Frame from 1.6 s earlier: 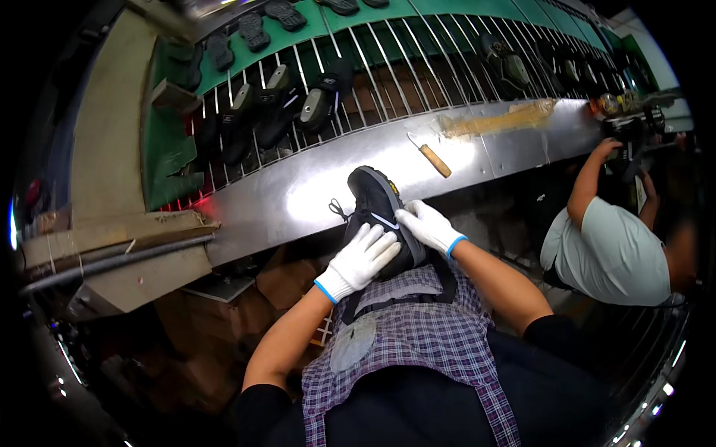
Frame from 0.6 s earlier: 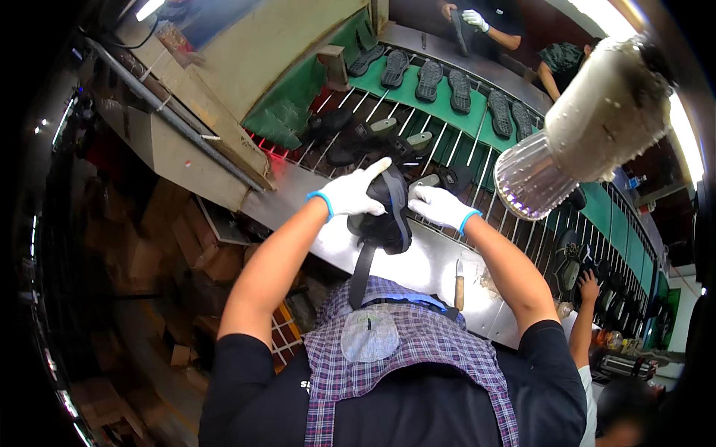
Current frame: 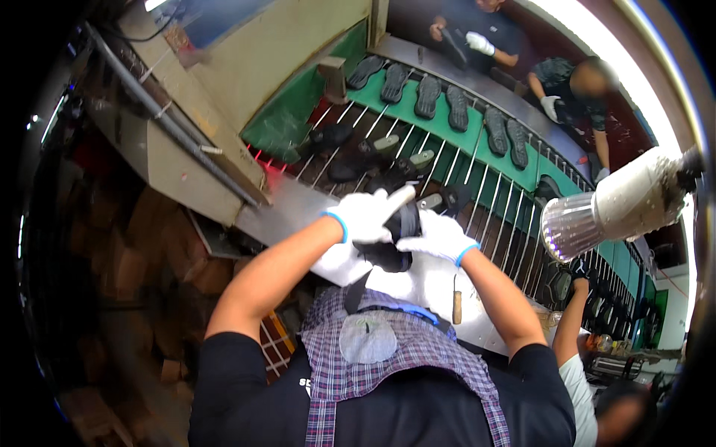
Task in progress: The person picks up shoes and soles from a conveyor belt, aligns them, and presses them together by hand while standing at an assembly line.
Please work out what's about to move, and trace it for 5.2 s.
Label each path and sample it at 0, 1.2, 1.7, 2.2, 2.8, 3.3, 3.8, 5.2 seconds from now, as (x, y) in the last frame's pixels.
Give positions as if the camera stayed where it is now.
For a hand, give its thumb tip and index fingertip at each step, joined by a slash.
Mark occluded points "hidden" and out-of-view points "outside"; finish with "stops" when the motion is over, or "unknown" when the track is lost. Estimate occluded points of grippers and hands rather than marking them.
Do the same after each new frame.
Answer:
black sneaker with grey sole: (393, 235) (518, 217) stops
left hand: (385, 239)/(410, 189) (253, 321)/(252, 323) (271, 318)/(275, 320) (304, 367)/(308, 372) (290, 343)/(291, 343) (268, 311)/(269, 311) (265, 312)/(267, 318) (332, 241)/(324, 220)
right hand: (401, 245)/(417, 214) (427, 259)/(432, 261) (364, 248)/(364, 255) (358, 293)/(359, 279) (353, 297)/(351, 276) (314, 266)/(319, 253) (304, 251)/(312, 247) (473, 229)/(497, 213)

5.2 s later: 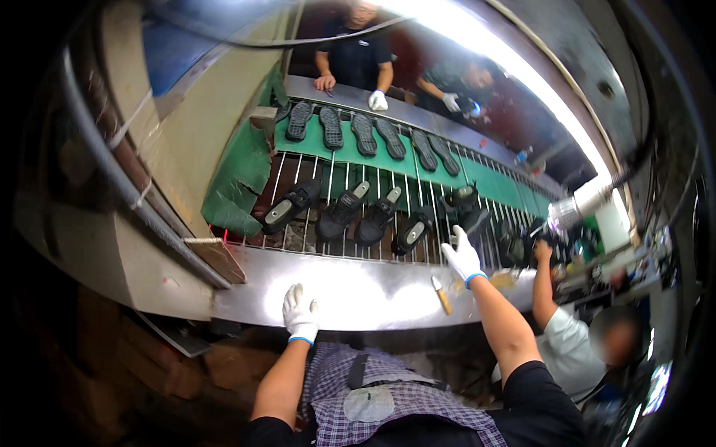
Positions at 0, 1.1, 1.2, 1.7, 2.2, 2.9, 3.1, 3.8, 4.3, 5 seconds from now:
grey rubber sole: (331, 127) (331, 127) (331, 127) (331, 127) (331, 129) (326, 233) (313, 287) (303, 297) (298, 279) (262, 285)
grey rubber sole: (390, 139) (390, 139) (390, 139) (384, 126) (360, 131) (333, 217) (334, 272) (339, 279) (344, 285) (322, 280)
left hand: (314, 302)/(299, 285) (307, 306)/(291, 298) (307, 309)/(290, 301) (305, 314)/(286, 311) (304, 309)/(289, 303) (298, 304)/(283, 296) (291, 302)/(282, 294) (301, 293)/(276, 284) (318, 308)/(305, 280) (242, 276)/(238, 268)
right hand: (445, 247)/(457, 227) (402, 165)/(400, 144) (402, 165)/(402, 144) (376, 129)/(377, 116) (335, 150)/(338, 147) (357, 263)/(355, 256) (350, 326)/(350, 322) (355, 325)/(345, 315) (361, 320)/(373, 301) (378, 286)/(383, 271)

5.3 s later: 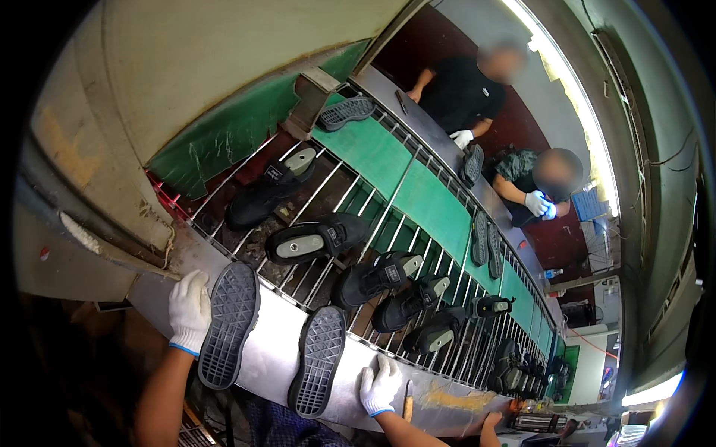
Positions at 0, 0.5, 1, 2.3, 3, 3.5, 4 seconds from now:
black shoe upper on a last: (376, 279) (376, 279) (376, 279) (374, 280) (380, 278) (390, 363) outside
left hand: (205, 286)/(204, 274) (204, 284)/(203, 272) (203, 281)/(202, 270) (199, 276)/(198, 264) (190, 270)/(189, 258) (221, 300)/(221, 279) (266, 403)/(288, 403)
right hand: (367, 369)/(382, 355) (364, 368)/(381, 355) (364, 367)/(379, 353) (365, 291)/(360, 293) (360, 268)/(361, 269) (373, 390)/(387, 357) outside

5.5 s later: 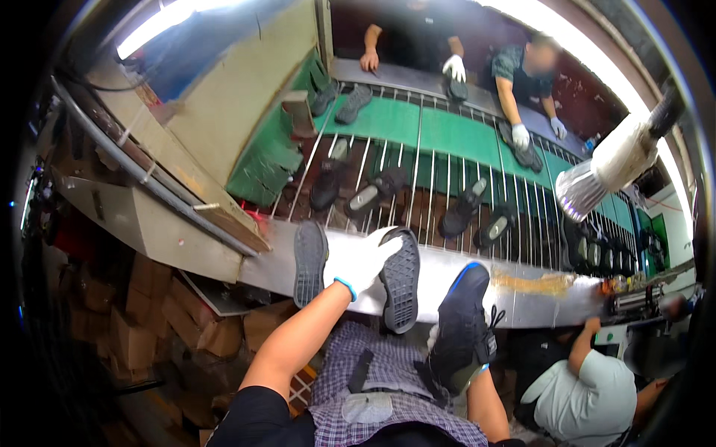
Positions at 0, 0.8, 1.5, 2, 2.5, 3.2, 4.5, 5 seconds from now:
grey rubber sole: (399, 279) (393, 319) (390, 320) (385, 324) (387, 321) (405, 275) (418, 212) (417, 216)
black shoe upper on a last: (462, 327) (416, 357) (410, 353) (410, 352) (410, 351) (444, 291) (443, 257) (383, 266)
left hand: (399, 244)/(399, 231) (406, 339)/(405, 293) (401, 345)/(401, 295) (399, 341)/(399, 293) (402, 342)/(407, 298) (448, 233)/(454, 197) (424, 271)/(418, 199) (378, 192)/(387, 160)
right hand: (459, 317)/(443, 325) (436, 339)/(408, 341) (430, 336)/(405, 337) (427, 337)/(403, 339) (433, 333)/(408, 335) (466, 229)/(457, 204) (463, 201)/(457, 168) (425, 226)/(423, 215)

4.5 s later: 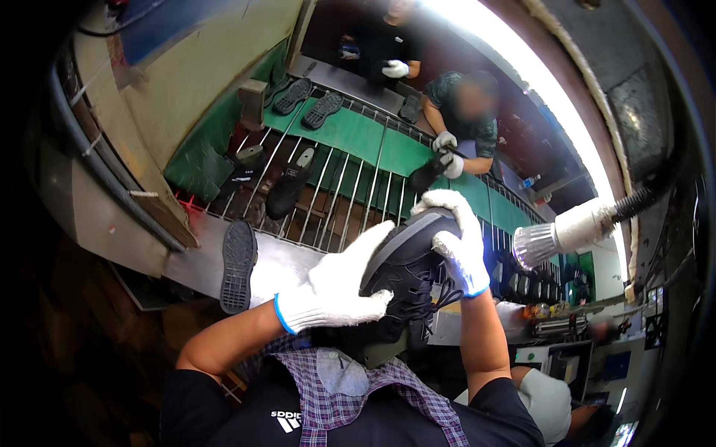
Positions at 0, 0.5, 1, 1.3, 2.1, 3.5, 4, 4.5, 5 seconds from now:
grey rubber sole: (394, 246) (382, 243) (357, 260) (376, 244) (374, 266) (388, 293) (365, 233) (364, 245) (376, 237)
black shoe upper on a last: (403, 285) (337, 286) (315, 295) (329, 284) (332, 279) (331, 294) (326, 266) (325, 271) (340, 273)
left hand: (382, 296)/(382, 225) (349, 215)/(363, 183) (335, 194)/(340, 209) (355, 183)/(357, 196) (339, 172)/(344, 179) (356, 185)/(359, 208) (354, 159)/(346, 181) (352, 161)/(348, 186) (372, 166)/(376, 180)
right hand: (432, 237)/(426, 201) (378, 247)/(375, 235) (347, 288)/(376, 250) (383, 231)/(386, 208) (370, 229)/(364, 214) (383, 253)/(380, 239) (367, 249)/(380, 219) (368, 274)/(372, 239) (364, 227)/(361, 217)

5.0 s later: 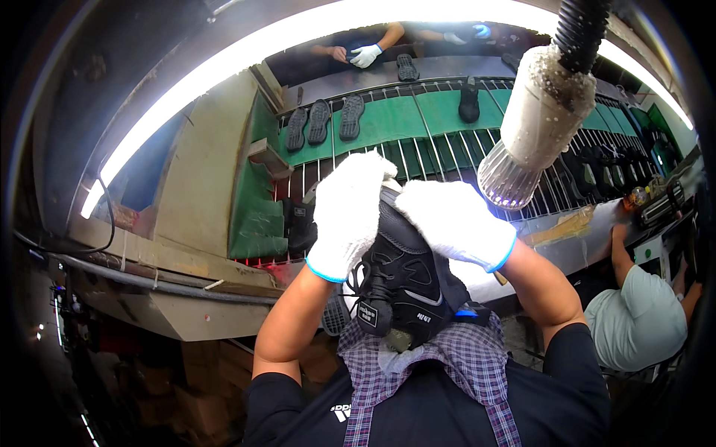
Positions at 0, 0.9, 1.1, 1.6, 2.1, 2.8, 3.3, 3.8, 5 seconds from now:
grey rubber sole: (420, 223) (415, 241) (416, 241) (422, 241) (419, 245) (421, 238) (439, 240) stops
black shoe upper on a last: (401, 274) (387, 277) (386, 278) (391, 275) (391, 277) (450, 267) (462, 278) stops
left hand: (374, 164)/(390, 172) (338, 174)/(356, 187) (336, 177)/(353, 189) (345, 174)/(360, 187) (350, 171)/(363, 189) (380, 184)/(404, 181) (414, 271)/(404, 230) (433, 262)/(434, 206) (414, 288)/(434, 242)
right hand: (405, 219)/(400, 210) (436, 270)/(421, 242) (441, 271)/(423, 240) (449, 263)/(429, 238) (446, 294)/(424, 258) (459, 188)/(443, 150) (496, 162)/(479, 173) stops

